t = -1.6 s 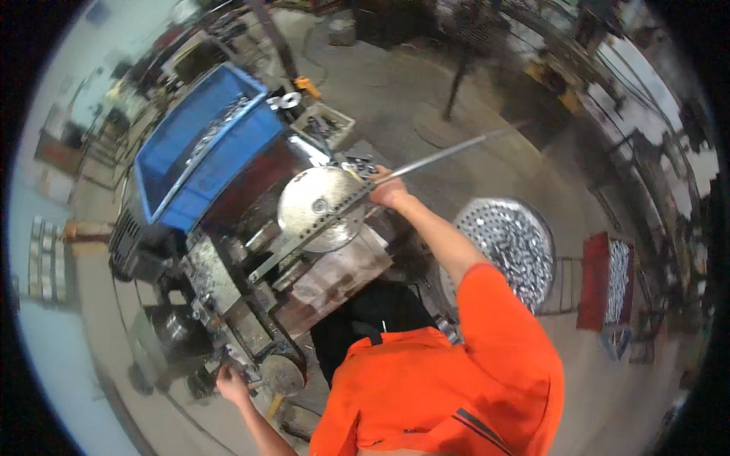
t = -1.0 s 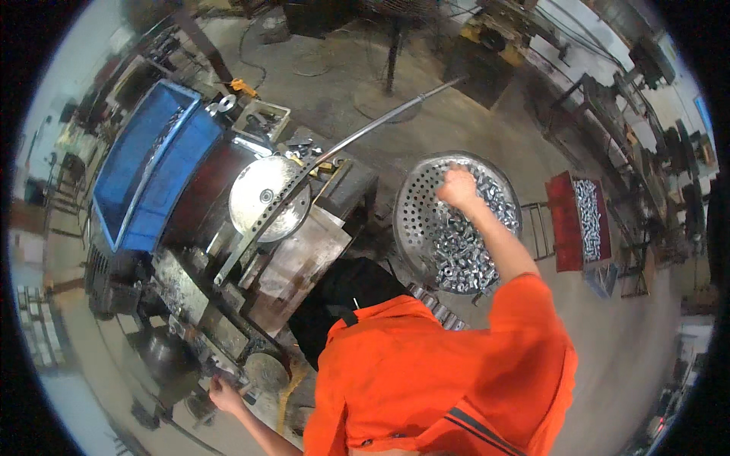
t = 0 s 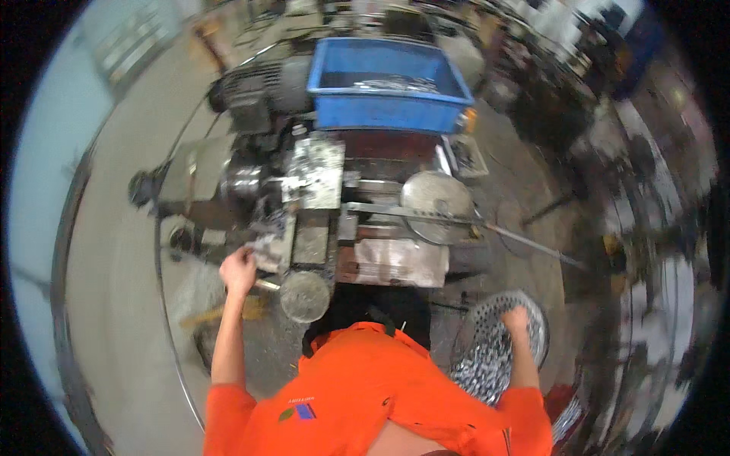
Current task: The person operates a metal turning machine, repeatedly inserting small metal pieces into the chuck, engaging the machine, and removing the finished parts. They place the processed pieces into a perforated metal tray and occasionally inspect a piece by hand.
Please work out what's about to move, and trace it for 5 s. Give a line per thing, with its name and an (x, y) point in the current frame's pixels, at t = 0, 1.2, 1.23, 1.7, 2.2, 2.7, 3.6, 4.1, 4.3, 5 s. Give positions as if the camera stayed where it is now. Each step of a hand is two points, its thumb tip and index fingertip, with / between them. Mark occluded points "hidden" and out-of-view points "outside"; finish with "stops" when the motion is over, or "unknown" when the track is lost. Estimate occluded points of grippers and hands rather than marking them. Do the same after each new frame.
long steel chuck lever: (163, 308) (163, 308) (163, 308) (163, 308) (168, 310) (160, 305) (143, 310) stops
steel carriage feed lever: (534, 244) (534, 244) (534, 244) (534, 244) (534, 244) (534, 244) (534, 244) (533, 248) (520, 268) (468, 303)
steel cross-slide lever with round hub: (234, 274) (234, 274) (234, 274) (234, 274) (234, 274) (234, 274) (234, 274) (234, 274) (223, 272) (219, 271)
small shiny metal piece: hidden hidden hidden (342, 222) (283, 179) (282, 177) (277, 183) stops
left hand: (249, 255)/(249, 251) outside outside (182, 274)/(185, 256) (188, 336)/(182, 338) (167, 336)/(165, 337) (229, 292)/(226, 287) (189, 263)/(193, 264) (188, 252)/(195, 257) (197, 252)/(199, 252)
right hand: (503, 316)/(512, 314) (403, 270)/(391, 260) (405, 270)/(392, 259) (382, 246)/(342, 239) (284, 194)/(285, 188) (271, 185)/(283, 180) (458, 218)/(453, 211) (526, 252)/(530, 240) (514, 273)/(521, 267) (465, 317)/(467, 314)

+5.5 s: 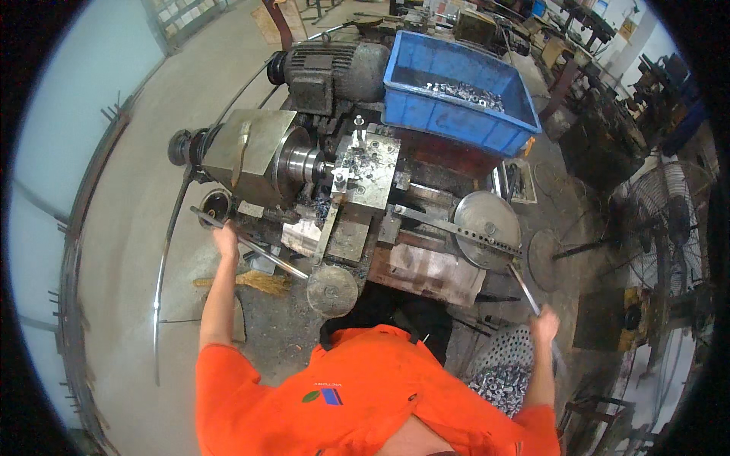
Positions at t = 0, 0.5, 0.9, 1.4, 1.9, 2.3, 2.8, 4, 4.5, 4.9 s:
long steel chuck lever: (161, 268) (161, 268) (161, 268) (161, 268) (155, 270) (173, 287) (186, 256) (177, 220) (177, 220) (179, 244)
steel carriage feed lever: (538, 313) (551, 300) stops
small shiny metal piece: (327, 169) (327, 169) (327, 169) (327, 169) (330, 165) (327, 165) (350, 155) hidden hidden hidden
left hand: (229, 219)/(232, 222) (258, 255)/(247, 253) (269, 264)/(259, 260) (211, 249)/(206, 241) (161, 274)/(154, 277) (182, 286)/(177, 291) (198, 270)/(198, 269) (178, 246)/(182, 244) (179, 249)/(180, 249) (185, 256)/(174, 241)
right hand: (532, 315)/(539, 311) (505, 315)/(519, 296) (485, 309)/(485, 296) (388, 197)/(380, 179) (325, 180)/(326, 174) (326, 182)/(325, 176) (354, 157)/(361, 153) (519, 369)/(526, 367) (520, 369)/(524, 367) (519, 355)/(520, 350)

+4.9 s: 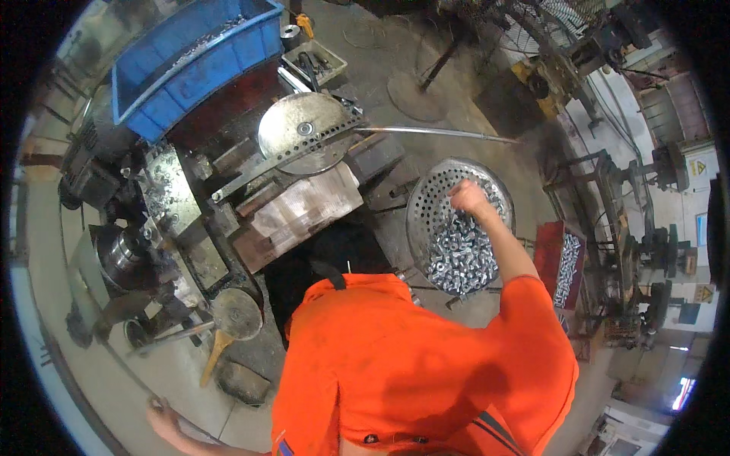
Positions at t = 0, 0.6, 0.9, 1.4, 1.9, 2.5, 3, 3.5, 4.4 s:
long steel chuck lever: (148, 393) (169, 432) (169, 432) (163, 412) (176, 404) (153, 411) (160, 415) stops
steel carriage feed lever: (436, 131) (436, 131) (436, 131) (436, 131) (436, 131) (436, 131) (436, 131) (439, 138) (401, 211)
small shiny metal piece: (456, 192) (254, 234) (250, 240) (156, 217) (153, 216) (155, 204) (156, 222) stops
left hand: (160, 395)/(146, 394) (222, 258)/(257, 269) (239, 266)/(240, 279) (163, 403)/(157, 404) (197, 409)/(198, 416) (169, 431)/(165, 432) (208, 332)/(197, 329) (163, 346)/(165, 345) (150, 335)/(157, 333)
right hand: (453, 197)/(450, 192) (290, 273)/(243, 267) (273, 273)/(246, 274) (156, 236)/(156, 228) (142, 235)/(146, 225) (145, 232)/(147, 225) (337, 163)/(329, 154) (447, 151)/(450, 140) (413, 233)/(412, 230)

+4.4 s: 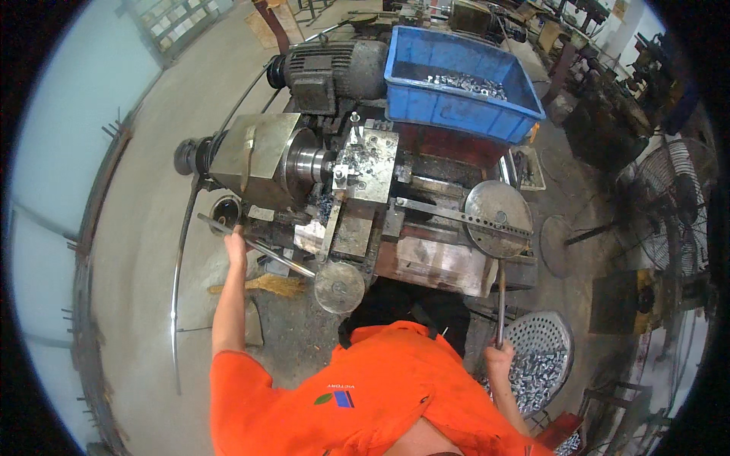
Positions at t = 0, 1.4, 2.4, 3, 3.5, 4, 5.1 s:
long steel chuck lever: (177, 274) (177, 274) (177, 271) (187, 281) (201, 259) (199, 249) (189, 244)
steel carriage feed lever: (500, 325) (571, 307) hidden hidden hidden (580, 323) (580, 323)
small shiny metal piece: (334, 168) hidden (346, 162) (343, 163) (365, 138) hidden hidden
left hand: (238, 224)/(243, 228) (270, 261)/(265, 255) (177, 283)/(172, 285) (191, 290)/(187, 291) (210, 273)/(207, 273) (207, 262)/(207, 260) (190, 253)/(192, 253)
right hand: (492, 347)/(493, 344) (519, 308)/(532, 292) (333, 178)/(334, 171) (330, 179)/(333, 172) (363, 140)/(368, 135) (486, 173)/(481, 149) (521, 347)/(524, 351)

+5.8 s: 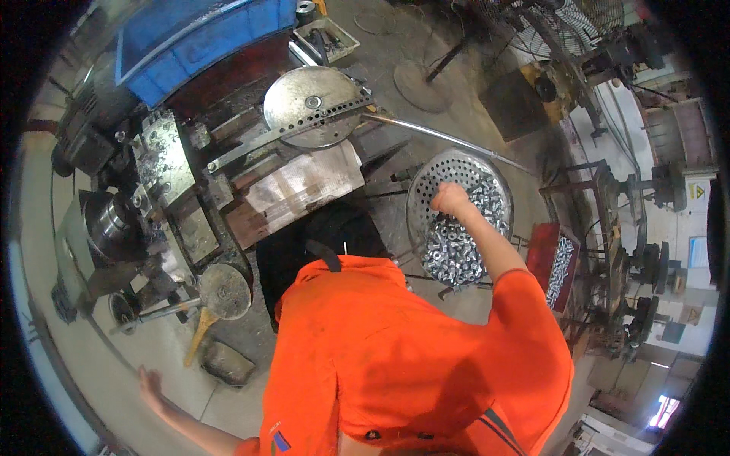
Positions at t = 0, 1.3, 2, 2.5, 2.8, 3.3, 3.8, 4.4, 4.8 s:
long steel chuck lever: (128, 365) (152, 379) (153, 380) (132, 400) (142, 401) stops
steel carriage feed lever: (454, 140) (454, 140) (454, 140) (454, 140) (454, 140) (442, 130) (432, 172) (412, 193) (433, 155)
small shiny metal piece: (438, 196) (137, 190) (128, 198) stops
left hand: (141, 365)/(140, 362) (178, 383)/(176, 387) (176, 386)/(176, 390) (144, 402)/(142, 402) (178, 315)/(176, 318) (179, 308)/(174, 309) (129, 304)/(137, 308) (138, 307)/(141, 310) (137, 307)/(145, 313)
right hand: (436, 202)/(443, 195) (156, 192)/(153, 188) (134, 202)/(139, 189) (137, 196)/(138, 189) (241, 126)/(230, 121) (436, 129)/(434, 116) (445, 200)/(450, 196) (423, 224)/(419, 220) (453, 175)/(454, 161)

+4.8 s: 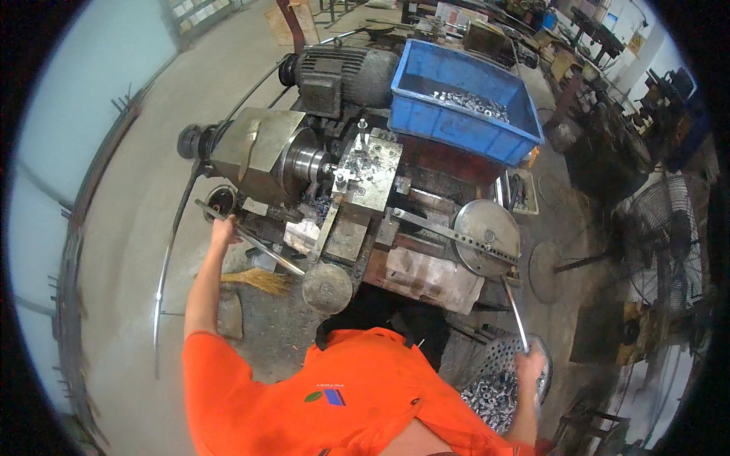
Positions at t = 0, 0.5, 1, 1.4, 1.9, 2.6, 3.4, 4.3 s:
long steel chuck lever: (164, 262) (164, 262) (164, 262) (164, 262) (167, 247) (161, 249) (194, 258) (195, 232)
steel carriage feed lever: (520, 331) (543, 317) stops
left hand: (235, 214)/(234, 224) (254, 246)/(245, 246) (274, 257)/(266, 256) (272, 265)/(266, 262) (169, 240)/(165, 231) (157, 264)/(159, 268) (202, 263)/(197, 262) (201, 240)/(204, 239)
right hand: (521, 355)/(529, 346) (522, 327)/(547, 309) (525, 327)/(548, 311) (533, 306)/(548, 290) (445, 200)/(434, 170) (336, 182)/(338, 177) (335, 176)/(343, 172) (529, 215)/(529, 202)

